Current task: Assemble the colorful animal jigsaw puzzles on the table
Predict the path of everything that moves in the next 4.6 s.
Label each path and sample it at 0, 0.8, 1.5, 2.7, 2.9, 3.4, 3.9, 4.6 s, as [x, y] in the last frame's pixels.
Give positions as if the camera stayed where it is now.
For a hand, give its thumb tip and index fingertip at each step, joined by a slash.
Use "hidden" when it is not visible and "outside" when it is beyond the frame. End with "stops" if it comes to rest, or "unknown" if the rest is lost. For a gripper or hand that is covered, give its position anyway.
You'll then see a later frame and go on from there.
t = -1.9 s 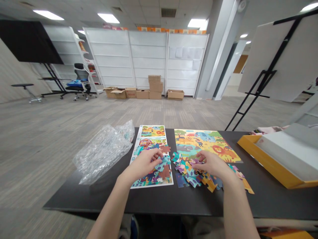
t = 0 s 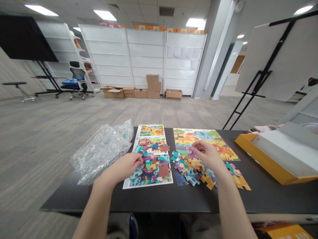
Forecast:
purple and cream puzzle piece: [194, 151] [173, 152] [166, 154] [157, 159] [158, 159] hidden hidden hidden
light blue leaf-patterned puzzle piece: hidden hidden [192, 174] [190, 171] [189, 168] [177, 158] [173, 153] [175, 150]
left hand: [138, 162]/[141, 167] [171, 155]/[172, 143] [167, 161]/[170, 148] [160, 163]/[161, 154] [166, 161]/[169, 154] [173, 168]/[177, 153] [169, 161]/[169, 150] [173, 153]/[171, 146]
right hand: [191, 148]/[192, 148] [175, 153]/[175, 150] [183, 149]/[181, 147] [191, 176]/[192, 167] [187, 170]/[191, 167] [178, 155]/[184, 154] [178, 156]/[176, 148] [179, 152]/[177, 147]

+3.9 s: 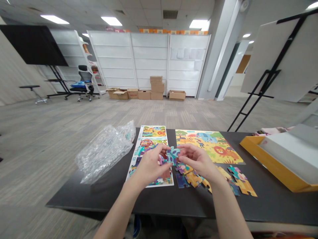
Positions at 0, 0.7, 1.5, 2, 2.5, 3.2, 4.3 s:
light blue leaf-patterned puzzle piece: [173, 155] [175, 151] [176, 148] [176, 151] [174, 154] [172, 156] [134, 174]
left hand: [169, 162]/[170, 152] [173, 154]/[171, 147] [171, 149]/[169, 147] [172, 152]/[168, 149] [175, 162]/[173, 149] [175, 162]/[175, 148] [181, 175]/[182, 163]
right hand: [178, 158]/[177, 150] [180, 153]/[178, 149] [182, 150]/[182, 148] [183, 148]/[182, 147] [180, 149]/[176, 149] [178, 152]/[173, 152] [189, 173]/[185, 164]

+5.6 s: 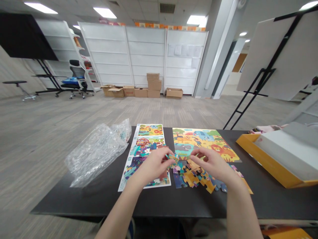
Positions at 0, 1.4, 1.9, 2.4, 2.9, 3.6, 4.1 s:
green multicolored puzzle piece: [172, 159] [159, 167] [160, 170] hidden hidden hidden hidden
orange and blue puzzle piece: [195, 165] [196, 159] [193, 150] [192, 150] [186, 154] [183, 154] [183, 154]
left hand: [174, 161]/[174, 159] [159, 165]/[161, 163] [163, 171]/[165, 169] [171, 177]/[172, 173] [181, 194]/[175, 182] [179, 199]/[174, 185] [176, 197]/[175, 182]
right hand: [190, 158]/[191, 160] [194, 164]/[195, 161] [191, 149]/[201, 159] [190, 148]/[187, 148] [191, 152]/[186, 151] [193, 169]/[193, 160] [194, 170]/[192, 160]

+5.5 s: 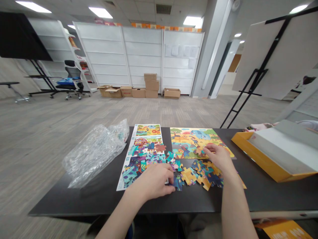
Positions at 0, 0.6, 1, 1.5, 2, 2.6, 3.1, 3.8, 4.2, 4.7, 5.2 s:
yellow-orange puzzle piece: [189, 176] [188, 176] [180, 166] [174, 154] [213, 147] [215, 152] hidden hidden hidden hidden hidden
purple and pink puzzle piece: hidden hidden [189, 177] [189, 177] [189, 177] [189, 176] [186, 172] [175, 159] [184, 161] [188, 157] [187, 157]
left hand: [173, 190]/[172, 187] [189, 190]/[187, 175] [178, 173]/[181, 164] [172, 158]/[170, 153] [182, 167]/[181, 160] [193, 189]/[185, 170] [189, 180]/[186, 167] [178, 164]/[179, 152] [180, 171]/[179, 158] stops
right hand: [205, 148]/[205, 150] [192, 159]/[191, 156] [195, 162]/[193, 159] [176, 160]/[173, 152] [208, 146]/[211, 147] [213, 151]/[216, 149] [202, 155]/[203, 154] [180, 156]/[181, 156] [184, 159]/[186, 160] [187, 162]/[186, 157] [186, 160]/[186, 157]

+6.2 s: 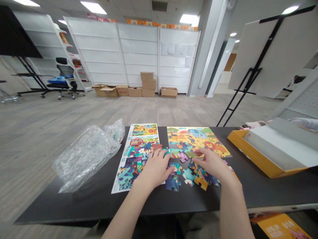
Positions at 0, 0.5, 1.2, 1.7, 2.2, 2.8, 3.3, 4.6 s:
dark teal puzzle piece: [195, 166] [195, 163] [171, 156] [152, 160] hidden hidden hidden hidden
golden yellow puzzle piece: hidden hidden hidden [195, 164] [196, 162] [193, 161] [193, 156] [191, 154]
blue puzzle piece with yellow streak: hidden hidden hidden hidden hidden [140, 171] [137, 188] [140, 190]
left hand: [174, 167]/[171, 157] [176, 169]/[175, 159] [175, 157]/[174, 148] [157, 162]/[160, 158] [167, 171]/[170, 168] [144, 163]/[147, 161] [139, 184]/[144, 180] [149, 162]/[151, 156]
right hand: [194, 159]/[193, 154] [193, 166]/[192, 159] [175, 162]/[168, 151] [191, 153]/[190, 150] [193, 165]/[192, 158] [193, 160]/[191, 159] [192, 151]/[190, 149] [190, 151]/[189, 149]

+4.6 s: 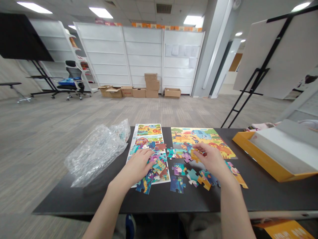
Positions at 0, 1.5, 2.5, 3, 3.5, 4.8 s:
blue puzzle piece with orange marks: [150, 161] [169, 150] [212, 148] [225, 147] [225, 150] hidden
left hand: [154, 161]/[155, 156] [170, 152]/[164, 147] [170, 160]/[170, 155] [172, 162]/[173, 160] [179, 168]/[179, 164] [181, 170]/[181, 171]
right hand: [195, 151]/[193, 150] [177, 153]/[174, 144] [212, 151]/[214, 149] [225, 152]/[228, 152] [224, 152]/[227, 150] [204, 150]/[209, 153]

